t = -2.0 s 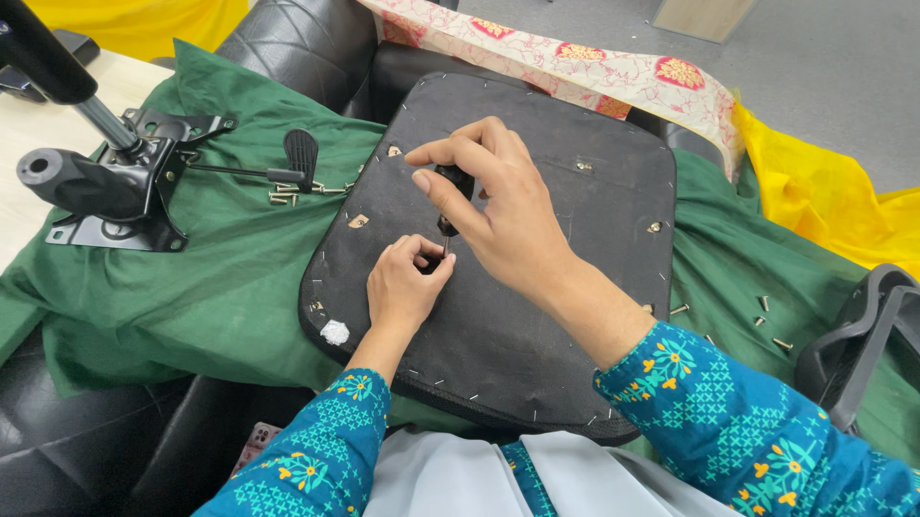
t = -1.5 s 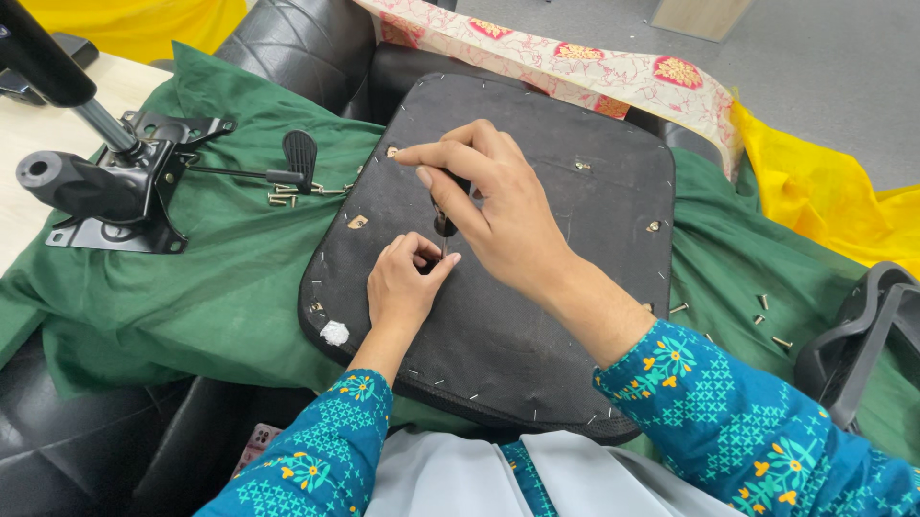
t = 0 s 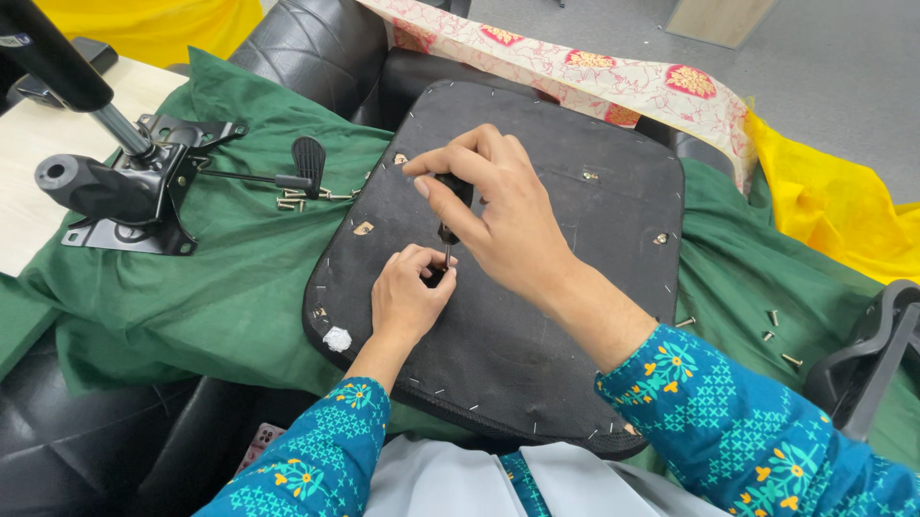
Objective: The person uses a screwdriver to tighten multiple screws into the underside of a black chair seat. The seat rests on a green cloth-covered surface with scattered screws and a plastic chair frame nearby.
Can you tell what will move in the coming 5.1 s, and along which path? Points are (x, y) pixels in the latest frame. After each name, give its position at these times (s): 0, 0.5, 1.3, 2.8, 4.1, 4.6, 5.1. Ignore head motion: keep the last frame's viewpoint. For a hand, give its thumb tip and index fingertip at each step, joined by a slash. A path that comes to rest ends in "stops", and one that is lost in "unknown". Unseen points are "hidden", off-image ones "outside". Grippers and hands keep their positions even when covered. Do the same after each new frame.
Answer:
black-handled screwdriver: (448, 225) (442, 232) (455, 228) (450, 212) (545, 274) (559, 272) (613, 284)
left hand: (454, 271)/(448, 267) (458, 269)/(443, 267) (464, 268)/(441, 269) (452, 270)/(446, 266) (463, 272)/(449, 272) (457, 273)/(457, 263) (477, 266)/(453, 265)
right hand: (426, 188)/(414, 166) (433, 199)/(409, 162) (455, 200)/(431, 174) (464, 181)/(440, 143) (563, 298)/(566, 270) (587, 287)/(568, 262) (611, 267)/(597, 267)

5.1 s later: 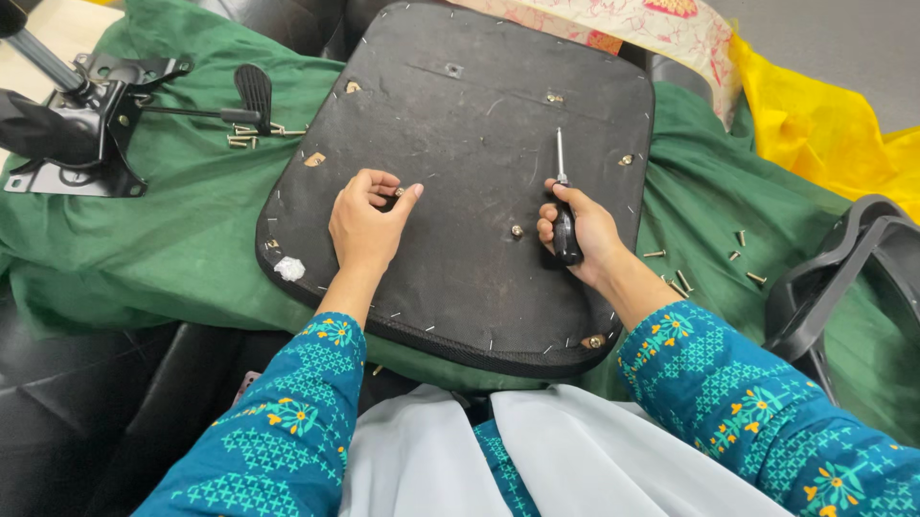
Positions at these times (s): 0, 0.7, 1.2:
black-handled screwdriver: (563, 205) (553, 193) (535, 194)
right hand: (561, 187)/(548, 188) (528, 199)/(533, 187) (510, 220)/(519, 197)

